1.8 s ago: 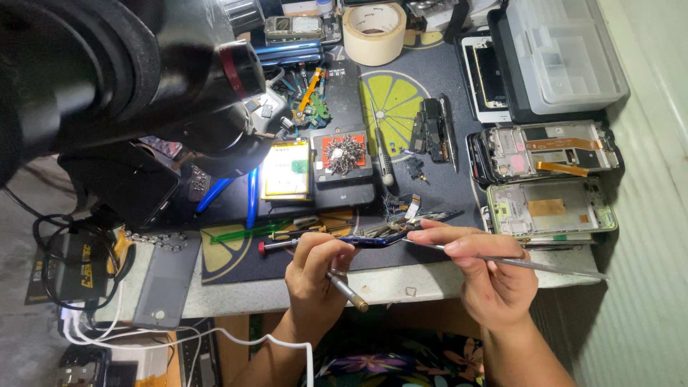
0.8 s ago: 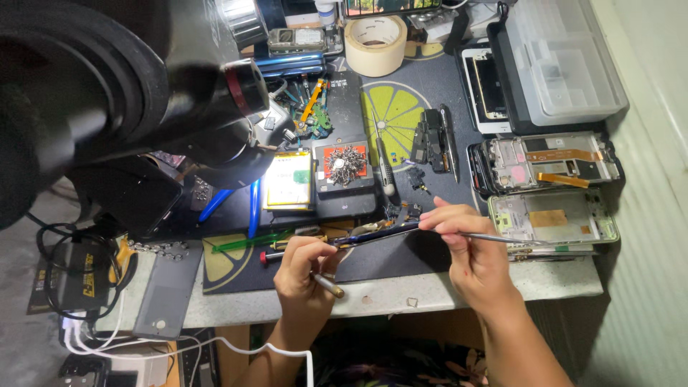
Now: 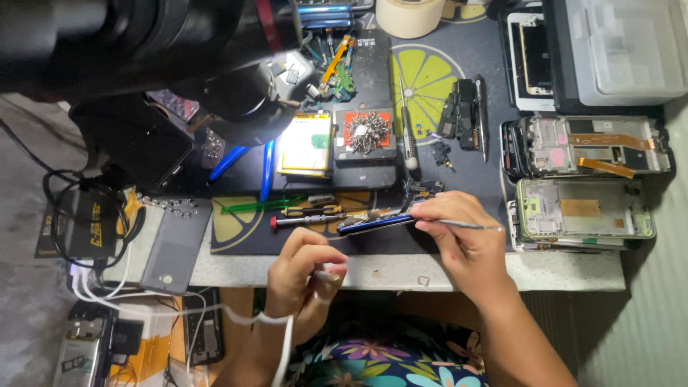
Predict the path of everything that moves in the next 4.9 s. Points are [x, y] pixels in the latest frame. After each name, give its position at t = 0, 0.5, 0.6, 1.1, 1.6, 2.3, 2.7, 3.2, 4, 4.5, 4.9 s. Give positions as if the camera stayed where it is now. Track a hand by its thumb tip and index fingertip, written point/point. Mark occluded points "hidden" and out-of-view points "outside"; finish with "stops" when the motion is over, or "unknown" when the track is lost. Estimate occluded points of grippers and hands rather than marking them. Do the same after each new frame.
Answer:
blue-edged smartphone: [385, 223] [388, 224] [389, 222] [397, 225] [403, 223] [414, 206] [421, 203] [432, 203] [432, 203] [437, 198] [440, 195]
metal craft knife with brass end: [325, 275] [324, 275] [328, 272] [353, 231] [351, 221] [365, 235] [367, 228] [393, 221] [392, 218] [391, 213] [388, 206]
curved metal tweezers: [462, 224] [461, 218] [460, 216] [466, 227] [470, 234] [502, 225] [507, 215] [499, 210] [484, 210] [507, 194] [532, 187]
left hand: [345, 265]/[341, 257] [379, 264]/[371, 243] [383, 264]/[372, 242] [393, 234]/[378, 227] [393, 227]/[376, 224] [410, 228]/[395, 215] [411, 223]/[396, 212] [431, 219]/[416, 207] [430, 218]/[415, 206] [432, 214]/[417, 205] [430, 208]/[420, 196]
right hand: [420, 221]/[420, 212] [421, 218]/[419, 213] [421, 218]/[419, 213] [424, 220]/[423, 219] [425, 225]/[426, 224] [446, 205]/[447, 203] [455, 195]/[456, 197] [455, 198]/[457, 196] [455, 196]/[459, 196] [466, 194]/[472, 189] [473, 190]/[478, 186]

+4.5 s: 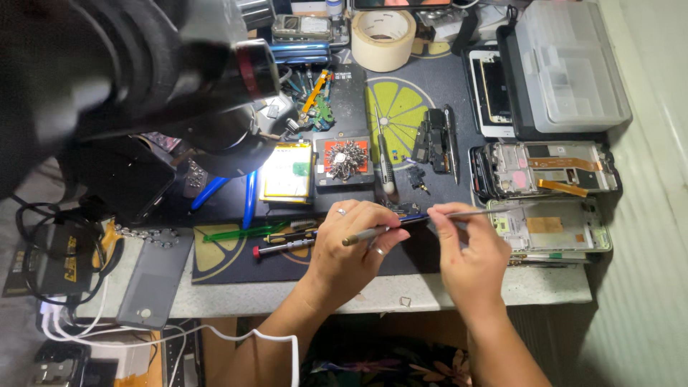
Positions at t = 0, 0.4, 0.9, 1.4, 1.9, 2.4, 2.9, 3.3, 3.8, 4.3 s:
blue-edged smartphone: [410, 218] [413, 215] [412, 214] [413, 218] [414, 218] [430, 214] [428, 215] stops
metal craft knife with brass end: [368, 234] [364, 228] [367, 230] [372, 233] [372, 231] [392, 208] [387, 186] stops
curved metal tweezers: [473, 212] [495, 205] [488, 206] [481, 209] [484, 201] [489, 187] stops
left hand: [405, 234]/[391, 225] [404, 227]/[394, 216] [403, 227]/[393, 217] [406, 231]/[396, 222] [407, 231]/[397, 221] [424, 217]/[413, 209] [423, 205]/[410, 198] stops
right hand: [436, 213]/[442, 208] [443, 209]/[447, 205] [440, 204]/[448, 208] [437, 208]/[447, 211] [445, 203]/[451, 207] [448, 194]/[450, 200] [446, 197]/[450, 201] [446, 199]/[450, 205] stops

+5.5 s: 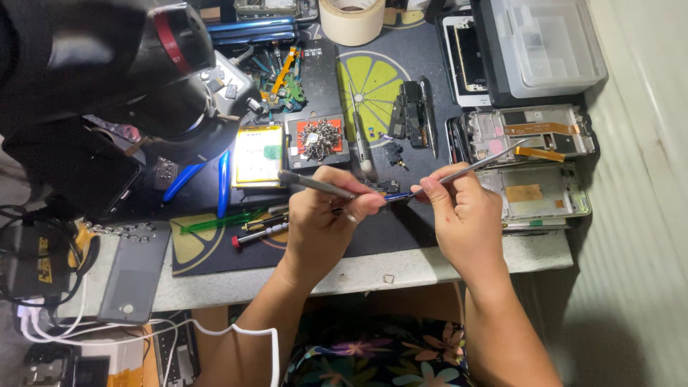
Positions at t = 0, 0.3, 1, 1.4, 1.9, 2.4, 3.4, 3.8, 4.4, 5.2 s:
blue-edged smartphone: [396, 197] [406, 195] [412, 186] [412, 184] [406, 192] [402, 194] [401, 195] [398, 197] [376, 204] [375, 205]
metal craft knife with brass end: [325, 187] [356, 187] [364, 192] [375, 199] [358, 203] [353, 202] [348, 199] [345, 202] [297, 215] [304, 223]
curved metal tweezers: [472, 168] [473, 170] [461, 145] [460, 143] [465, 155] [465, 169] [475, 173] [477, 172] [469, 174] [465, 174]
left hand: [377, 199]/[362, 191] [398, 196]/[384, 185] [410, 194]/[396, 183] [411, 194]/[401, 185] [398, 196]/[383, 188] [395, 199]/[379, 194] [392, 198]/[377, 193] [386, 200]/[374, 196] [345, 207]/[332, 205] [351, 216]/[336, 209]
right hand: [427, 177]/[430, 182] [428, 177]/[431, 182] [423, 166]/[423, 172] [420, 164]/[421, 170] [423, 172]/[425, 178] [422, 181]/[428, 184] [427, 180]/[428, 186] [429, 180]/[430, 186] [427, 181]/[429, 187] [421, 184]/[427, 189]

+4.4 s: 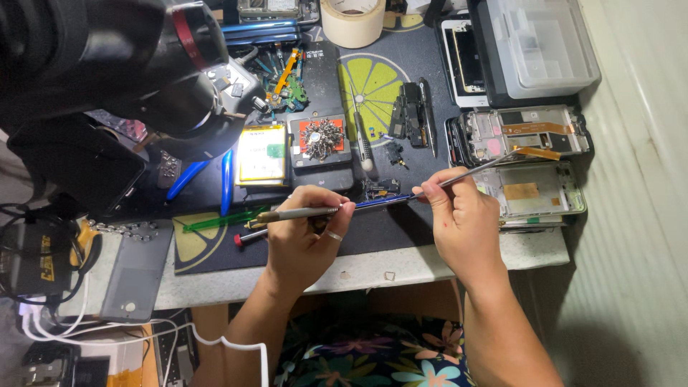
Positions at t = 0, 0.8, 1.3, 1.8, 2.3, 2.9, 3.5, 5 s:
blue-edged smartphone: [378, 202] [377, 203] [378, 204] [377, 204] [390, 202] [407, 193] [406, 187] [375, 148]
metal craft knife with brass end: [302, 213] [308, 220] [302, 219] [300, 218] [348, 215] [364, 198] [363, 190] [309, 159]
curved metal tweezers: [469, 173] [465, 173] [466, 172] [464, 174] [467, 174] [496, 173] [453, 203] [412, 138]
left hand: [349, 205]/[336, 203] [354, 213]/[340, 207] [353, 211]/[340, 206] [349, 211]/[337, 206] [384, 213]/[371, 205] [403, 198]/[389, 192] [403, 191]/[388, 185] [345, 135]/[327, 137]
right hand: [428, 180]/[430, 186] [422, 183]/[428, 188] [423, 182]/[428, 187] [424, 183]/[428, 187] [423, 183]/[428, 187] [458, 177]/[454, 181] [431, 215]/[429, 208] [378, 163]/[408, 121]

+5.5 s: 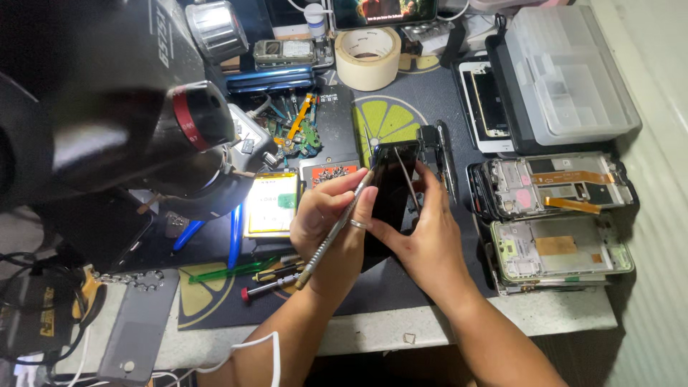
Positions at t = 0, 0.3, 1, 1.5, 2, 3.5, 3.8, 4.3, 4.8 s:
blue-edged smartphone: [389, 198] [396, 196] [401, 193] [408, 190] [413, 188] [418, 189] [418, 186] [411, 203] [403, 208]
metal craft knife with brass end: [333, 233] [340, 240] [346, 253] [349, 259] [355, 267] [347, 258] [354, 272] [337, 253] [323, 248]
curved metal tweezers: [407, 181] [414, 177] [425, 175] [428, 173] [430, 172] [435, 173] [440, 170] [433, 174] [433, 178]
left hand: [368, 195]/[349, 199] [374, 196]/[357, 203] [384, 208]/[363, 218] [390, 214]/[365, 222] [392, 215]/[370, 225] [396, 220]/[375, 224] [397, 220]/[371, 228] [386, 212]/[363, 218] [369, 206]/[347, 212]
right hand: [367, 223]/[420, 164] [373, 216]/[419, 162] [384, 219]/[414, 168] [387, 224]/[413, 169] [391, 224]/[417, 165] [395, 219]/[420, 165] [395, 221]/[427, 163] [388, 224]/[425, 168] [387, 235]/[437, 171]

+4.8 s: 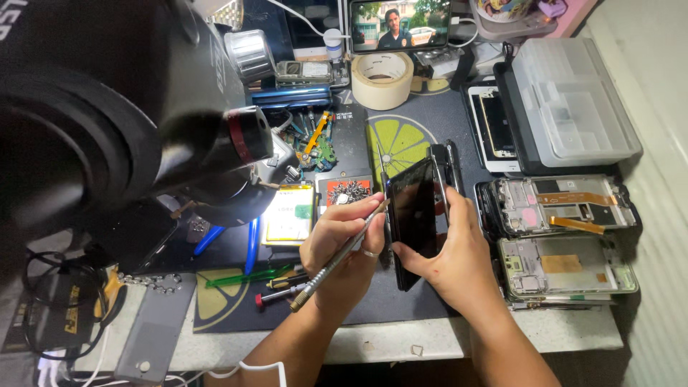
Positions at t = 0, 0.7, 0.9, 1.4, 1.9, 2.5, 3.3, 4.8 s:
blue-edged smartphone: [414, 221] [412, 225] [412, 225] [414, 229] [417, 229] [416, 241] [399, 265] [404, 260]
metal craft knife with brass end: [338, 257] [324, 237] [324, 245] [323, 246] [315, 233] [314, 243] [323, 298] [297, 265]
curved metal tweezers: [442, 193] [436, 189] [435, 190] [435, 194] [440, 196] [439, 210] [422, 230] [427, 236]
left hand: [382, 218]/[362, 223] [372, 213]/[350, 210] [374, 215]/[353, 215] [373, 219]/[350, 217] [369, 223]/[344, 212] [363, 240]/[346, 225] [368, 258]/[338, 262] [349, 256]/[347, 250]
right hand: [396, 248]/[446, 187] [394, 250]/[445, 189] [396, 252]/[442, 189] [397, 257]/[440, 189] [400, 261]/[448, 191] [399, 272]/[450, 207] [382, 288]/[429, 224] [393, 299]/[428, 221]

